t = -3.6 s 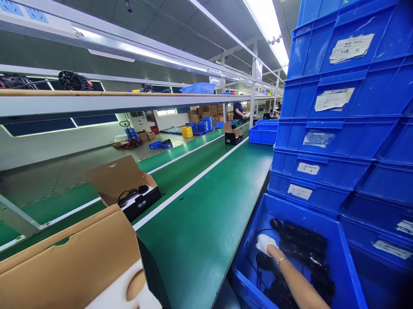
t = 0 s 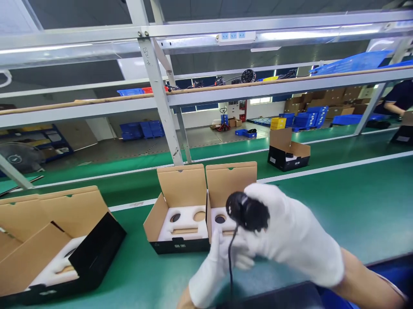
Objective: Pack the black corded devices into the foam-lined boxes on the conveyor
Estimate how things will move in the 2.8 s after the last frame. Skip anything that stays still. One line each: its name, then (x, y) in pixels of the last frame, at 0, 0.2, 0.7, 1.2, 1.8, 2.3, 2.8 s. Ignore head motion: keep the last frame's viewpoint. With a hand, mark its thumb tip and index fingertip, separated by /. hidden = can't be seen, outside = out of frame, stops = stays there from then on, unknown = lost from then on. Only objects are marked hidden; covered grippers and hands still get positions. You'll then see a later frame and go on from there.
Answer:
black round corded device: (248, 212) (240, 194) (244, 215) (244, 215) (248, 213) (242, 209) (245, 206)
left hand: (222, 242)/(239, 250) (208, 282)/(222, 284) unknown
right hand: (244, 220)/(242, 196) (243, 201)/(240, 187) (236, 216)/(240, 215) (219, 240)/(214, 240) (230, 195)/(228, 190) (237, 201)/(234, 203) (226, 204)/(227, 196)

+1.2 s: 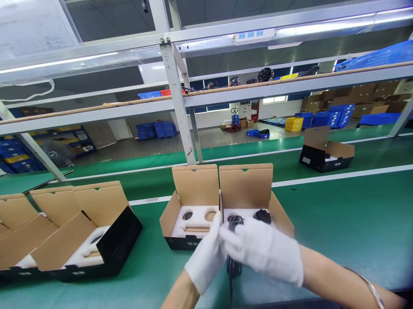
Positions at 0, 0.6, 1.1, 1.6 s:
black round corded device: (261, 218) (264, 216) (256, 211) (260, 209)
right hand: (236, 241)/(230, 241) (246, 196)/(243, 191) (251, 203)/(248, 205) (239, 205)/(240, 198)

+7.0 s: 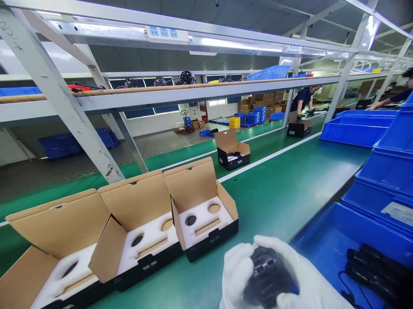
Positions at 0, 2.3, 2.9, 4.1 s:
black round corded device: (268, 276) (196, 213) (209, 207) (204, 205)
left hand: (260, 278)/(241, 255) (157, 270)/(162, 283) (202, 193)/(197, 179) unknown

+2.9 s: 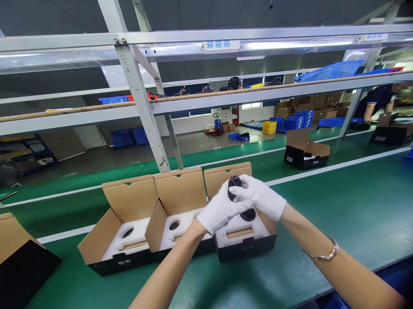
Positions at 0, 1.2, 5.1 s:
black round corded device: (248, 212) (239, 209) (280, 163)
right hand: (230, 187)/(233, 186) (240, 210)/(241, 211) unknown

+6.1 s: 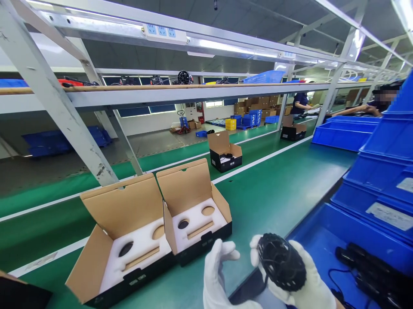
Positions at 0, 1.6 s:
black round corded device: (281, 262) (203, 210)
right hand: (289, 240)/(255, 244) (202, 212)/(205, 209)

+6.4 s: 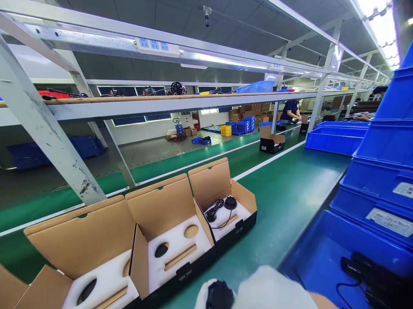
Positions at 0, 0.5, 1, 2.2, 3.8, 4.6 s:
black round corded device: (230, 203) (210, 183) (200, 179) stops
black round corded device: hidden hidden (192, 271) (262, 293) (182, 236) (177, 239)
foam-lined black cardboard box: (223, 203) (204, 180) (195, 177) stops

